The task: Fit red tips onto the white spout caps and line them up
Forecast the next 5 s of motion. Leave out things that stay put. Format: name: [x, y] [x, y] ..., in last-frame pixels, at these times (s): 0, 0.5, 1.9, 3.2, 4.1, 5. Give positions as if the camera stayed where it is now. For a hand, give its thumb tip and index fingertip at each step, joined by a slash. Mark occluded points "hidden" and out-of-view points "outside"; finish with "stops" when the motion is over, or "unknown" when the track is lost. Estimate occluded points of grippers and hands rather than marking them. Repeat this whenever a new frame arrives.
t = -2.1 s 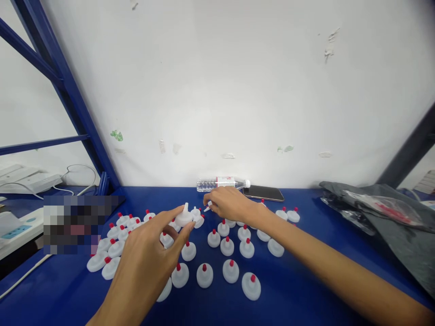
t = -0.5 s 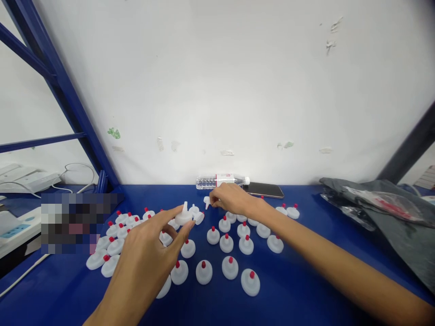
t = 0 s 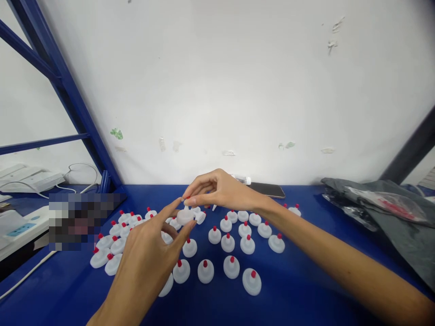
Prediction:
white spout cap: [186, 216] [193, 219] [202, 233] stops
white spout cap: [214, 206] hidden [201, 199] [184, 215] [209, 201] hidden
small red tip: [185, 199] [187, 204] [201, 225] stops
small red tip: hidden hidden [209, 207] [189, 200] [208, 195] hidden
left hand: [192, 218]/[181, 202] [196, 219]/[181, 197] [197, 220]/[191, 197] [186, 221]/[183, 207] [188, 211]/[178, 193] [183, 213]/[182, 204]
right hand: [188, 206]/[183, 201] [188, 212]/[183, 211] [197, 194]/[194, 194] [190, 198]/[188, 201] [205, 195]/[203, 203] [203, 216]/[201, 213]

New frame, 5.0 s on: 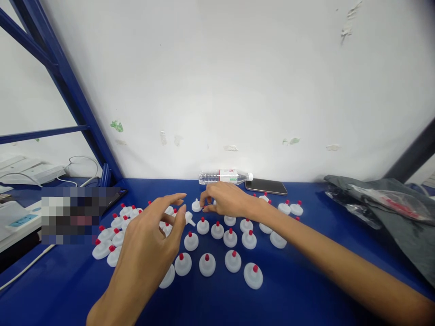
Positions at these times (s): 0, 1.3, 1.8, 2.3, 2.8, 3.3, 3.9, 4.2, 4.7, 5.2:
white spout cap: [189, 217] [189, 202] [180, 204] [182, 206] [184, 210] [186, 209] [213, 215] stops
white spout cap: [196, 206] [196, 206] [196, 206] [196, 206] [196, 206] [196, 206] [196, 206] [196, 206] [172, 213] [170, 213]
small red tip: hidden [205, 209] [205, 209] [204, 207] [182, 193] [185, 197] [213, 207] stops
small red tip: hidden hidden hidden hidden [206, 208] [206, 208] [206, 208] [206, 208] [206, 208] [186, 205]
left hand: [185, 207]/[184, 197] [185, 214]/[182, 193] [184, 210]/[179, 195] [187, 211]/[181, 198] [187, 213]/[185, 202] [194, 212]/[186, 205] [188, 212]/[187, 205] [182, 210]/[183, 204] [179, 213]/[178, 200] [174, 215]/[172, 200]
right hand: [205, 211]/[202, 207] [188, 200]/[185, 197] [203, 201]/[203, 205] [214, 204]/[212, 212] [189, 193]/[183, 195] [184, 203]/[182, 200] [213, 215]/[213, 212] [197, 200]/[199, 198] [178, 198]/[180, 204] [204, 203]/[197, 206]

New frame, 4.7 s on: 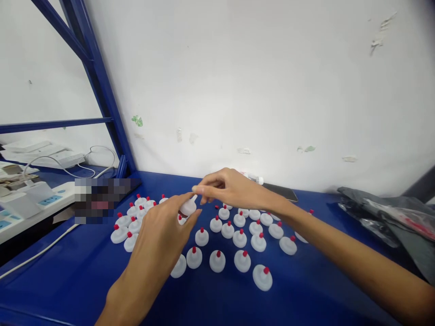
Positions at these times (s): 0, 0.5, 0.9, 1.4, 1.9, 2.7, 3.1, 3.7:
white spout cap: [188, 207] [185, 208] [187, 209] [186, 209] [185, 205] [199, 208] [199, 218] hidden
small red tip: [217, 207] [203, 201] [182, 192] [182, 192] [183, 192] hidden hidden hidden
left hand: [195, 208]/[194, 196] [190, 210]/[188, 195] [191, 212]/[187, 189] [192, 210]/[184, 187] [197, 206]/[186, 181] [177, 195]/[169, 177] [154, 190]/[155, 178] [196, 208]/[207, 210]
right hand: [198, 194]/[198, 200] [216, 201]/[208, 204] [189, 193]/[180, 193] [188, 195]/[178, 189] [184, 198]/[183, 192] [192, 200]/[187, 199] [195, 214]/[195, 215] [299, 183]/[292, 180]

